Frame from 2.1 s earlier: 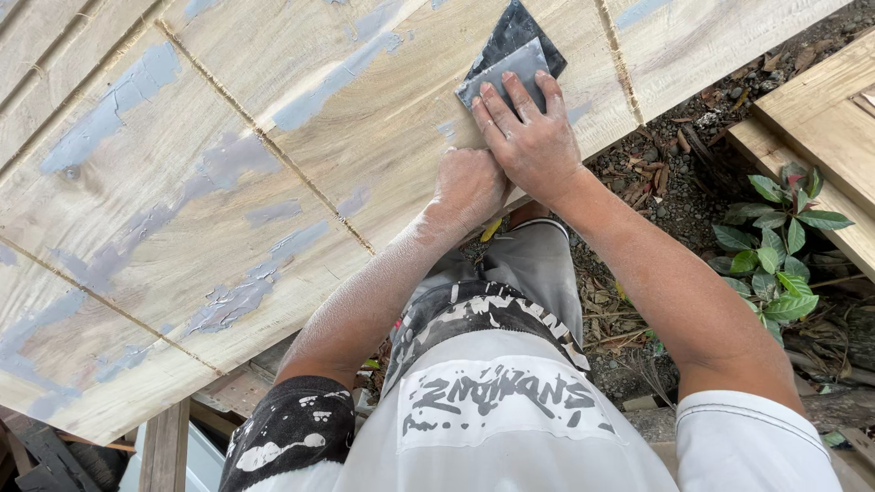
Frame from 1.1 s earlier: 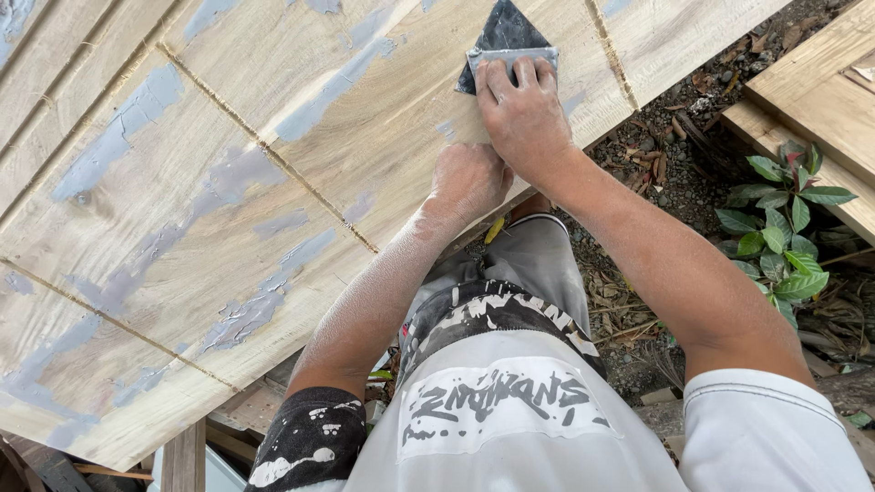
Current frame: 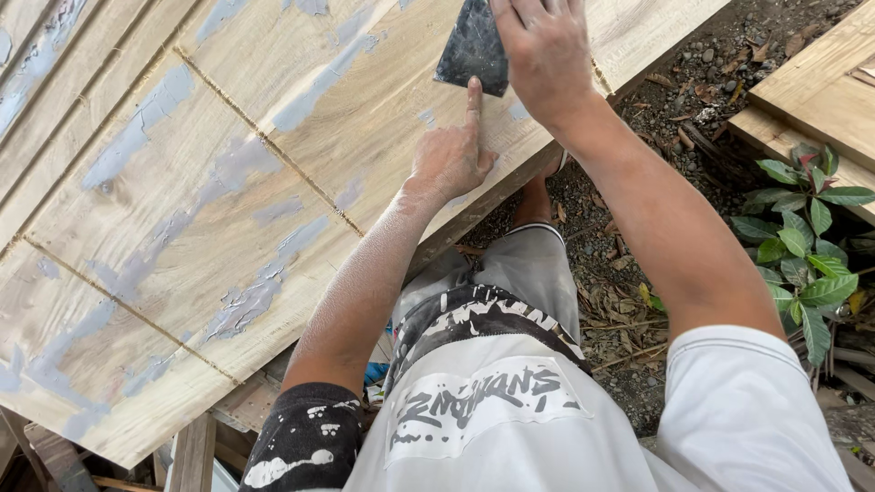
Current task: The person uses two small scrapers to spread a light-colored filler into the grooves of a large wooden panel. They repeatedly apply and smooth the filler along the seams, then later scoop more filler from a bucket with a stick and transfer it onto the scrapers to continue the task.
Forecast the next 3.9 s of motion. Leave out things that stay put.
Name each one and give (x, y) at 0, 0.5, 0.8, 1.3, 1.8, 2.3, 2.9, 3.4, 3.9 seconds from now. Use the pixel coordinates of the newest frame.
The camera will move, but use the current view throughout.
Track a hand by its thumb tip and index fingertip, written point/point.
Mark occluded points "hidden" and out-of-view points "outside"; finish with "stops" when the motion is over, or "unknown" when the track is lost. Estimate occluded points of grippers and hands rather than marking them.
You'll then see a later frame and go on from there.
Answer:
dark metal scraper: hidden (701, 167) (618, 137) (554, 117) (651, 157) (526, 170) (403, 137) (465, 49) (464, 44)
dark metal scraper: (474, 49) (474, 49) (474, 49) (474, 49) (474, 49) (474, 49) (499, 47) (516, 51) (516, 46)
left hand: (491, 159)/(467, 81) (543, 141)/(550, 110) (555, 155)/(561, 136) (565, 184)/(565, 170) (600, 176)/(604, 159) (496, 173)/(501, 173) (385, 141)/(377, 116) (455, 46)/(432, 36) (454, 42)/(435, 26)
right hand: (527, 34)/(515, 7) (715, 164)/(720, 165) (618, 136)/(613, 135) (552, 117)/(549, 110) (638, 157)/(627, 146) (549, 171)/(538, 174) (508, 62)/(548, 40) (529, 69)/(522, 60) (504, 81)/(495, 50)

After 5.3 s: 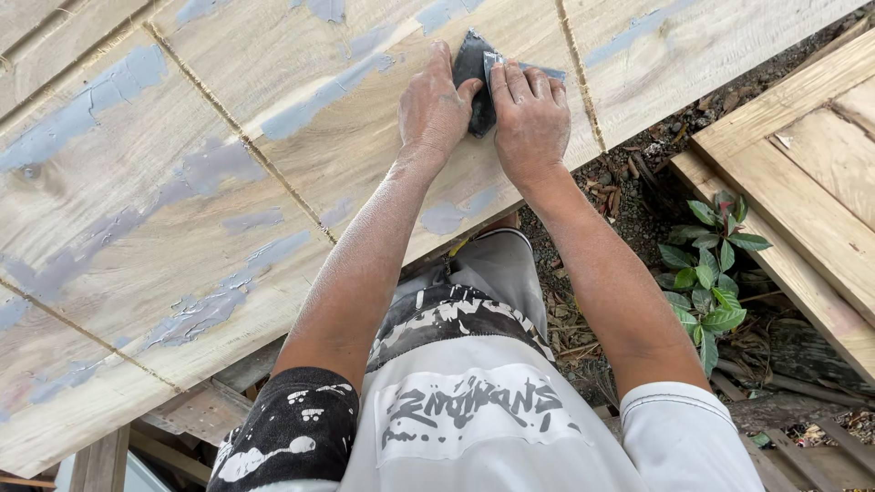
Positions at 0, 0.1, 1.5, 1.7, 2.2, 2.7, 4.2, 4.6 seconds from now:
dark metal scraper: (473, 79) (473, 67) (468, 51) (472, 63) (489, 85) (715, 167) outside outside
dark metal scraper: (520, 74) (521, 63) (503, 31) (508, 35) (653, 179) (746, 253) outside outside
left hand: (478, 77)/(447, 56) (476, 80)/(445, 48) (463, 56)/(442, 26) (472, 73)/(447, 47) (483, 71)/(460, 57) (736, 149)/(727, 134) outside outside
right hand: (505, 96)/(503, 63) (496, 100)/(498, 69) (478, 55)/(481, 19) (483, 61)/(485, 28) (650, 182)/(656, 171) (754, 251)/(760, 248) outside outside

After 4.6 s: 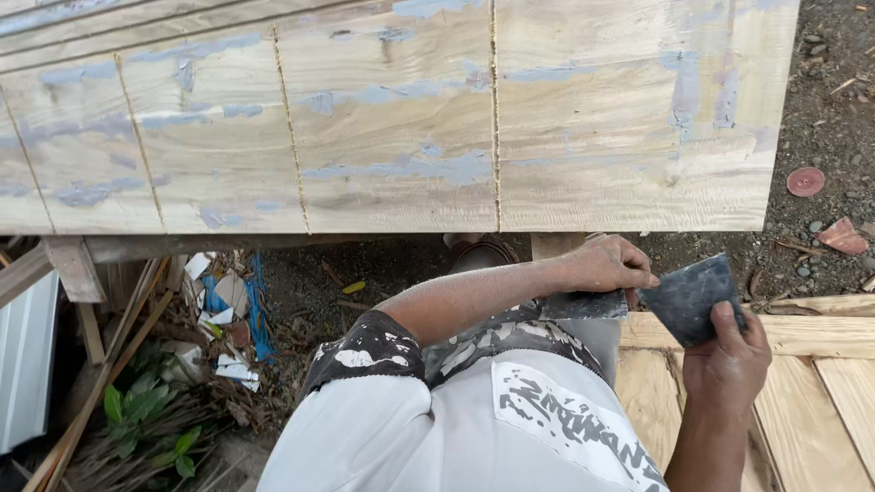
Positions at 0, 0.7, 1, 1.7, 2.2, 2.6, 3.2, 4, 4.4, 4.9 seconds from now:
dark metal scraper: (585, 305) (531, 290) (582, 288) outside outside hidden hidden hidden hidden outside
dark metal scraper: (693, 299) (607, 246) (669, 239) outside outside outside outside outside outside outside
left hand: (651, 287)/(636, 295) (600, 248)/(602, 252) (654, 222)/(637, 255) outside outside outside outside outside unknown
right hand: (723, 309)/(727, 303) (635, 269)/(629, 252) (628, 301)/(597, 289) outside outside outside outside outside outside outside

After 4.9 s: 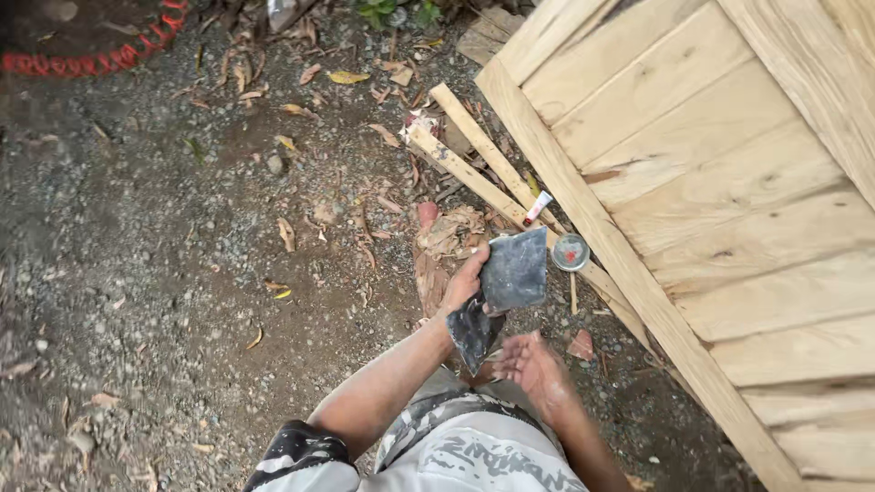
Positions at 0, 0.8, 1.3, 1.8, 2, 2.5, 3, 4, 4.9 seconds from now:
dark metal scraper: (474, 332) (598, 371) (645, 376) (596, 356) (579, 354) (536, 266) (551, 299) hidden (561, 322)
dark metal scraper: (515, 269) (651, 327) (698, 318) (628, 294) (523, 255) (465, 289) (483, 222) (505, 214) (512, 242)
wooden stirring stick: (530, 260) (530, 260) (530, 260) (530, 260) (530, 260) (530, 260) (530, 260) (533, 261) (560, 292)
left hand: (484, 250)/(515, 259) (628, 284)/(620, 302) (669, 292)/(684, 307) (600, 265)/(611, 273) (511, 240)/(513, 252) (461, 282)/(456, 284) (475, 217)/(478, 217) (500, 205)/(504, 202) (506, 233)/(512, 233)
right hand: (541, 337)/(517, 351) (603, 375)/(588, 364) (694, 395)/(675, 390) (628, 367)/(613, 346) (594, 363)/(586, 353) (544, 270)/(544, 273) (558, 300)/(566, 299) (543, 258)/(543, 261) (579, 307)/(577, 311)

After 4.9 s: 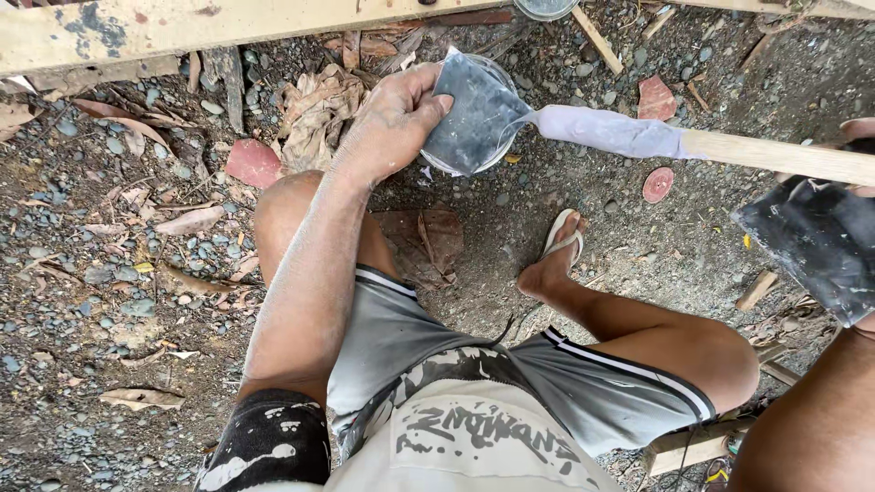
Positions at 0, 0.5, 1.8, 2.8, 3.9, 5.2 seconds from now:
dark metal scraper: (818, 243) (714, 208) (677, 253) (697, 279) (653, 293) (594, 214)
dark metal scraper: (474, 112) (487, 144) (470, 169) (454, 166) (483, 199) (434, 102)
wooden stirring stick: (725, 148) (668, 140) (648, 191) (665, 212) (635, 246) (531, 140)
left hand: (443, 103)/(451, 86) (466, 97)/(487, 99) (464, 122)/(477, 125) (442, 120)/(457, 123) (473, 144)/(494, 137) (395, 75)/(415, 67)
right hand: (872, 166)/(832, 166) (795, 152)/(730, 162) (750, 223)/(725, 223) (768, 275)/(760, 269) (720, 291)/(725, 288) (594, 188)/(587, 166)

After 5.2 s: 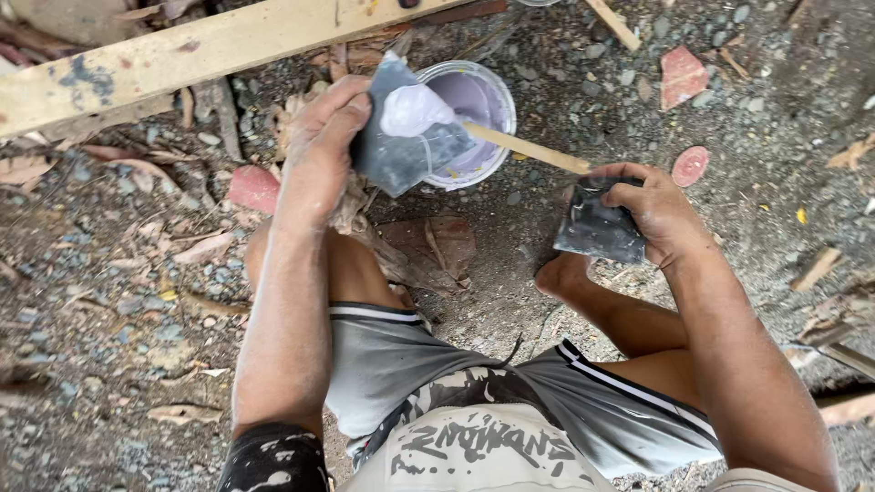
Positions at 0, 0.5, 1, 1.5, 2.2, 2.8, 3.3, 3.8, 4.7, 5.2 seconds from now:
dark metal scraper: (602, 220) (660, 77) outside outside outside outside outside (567, 78) (516, 151) (600, 56)
dark metal scraper: (406, 127) (392, 125) (376, 138) (384, 137) (400, 102) (402, 127) (401, 119) (435, 101) (436, 118) (468, 154)
left hand: (358, 106)/(381, 92) (338, 114)/(359, 86) (325, 130)/(343, 107) (330, 135)/(347, 102) (376, 145)/(377, 69) (375, 169)/(376, 108) (378, 162)/(376, 107) (407, 159)/(406, 88) (401, 171)/(412, 97) (418, 187)/(437, 123)
right hand: (599, 194)/(591, 168) (674, 78)/(680, 68) outside outside outside outside outside (623, 90)/(605, 76) (550, 167)/(530, 161) (631, 47)/(635, 12)

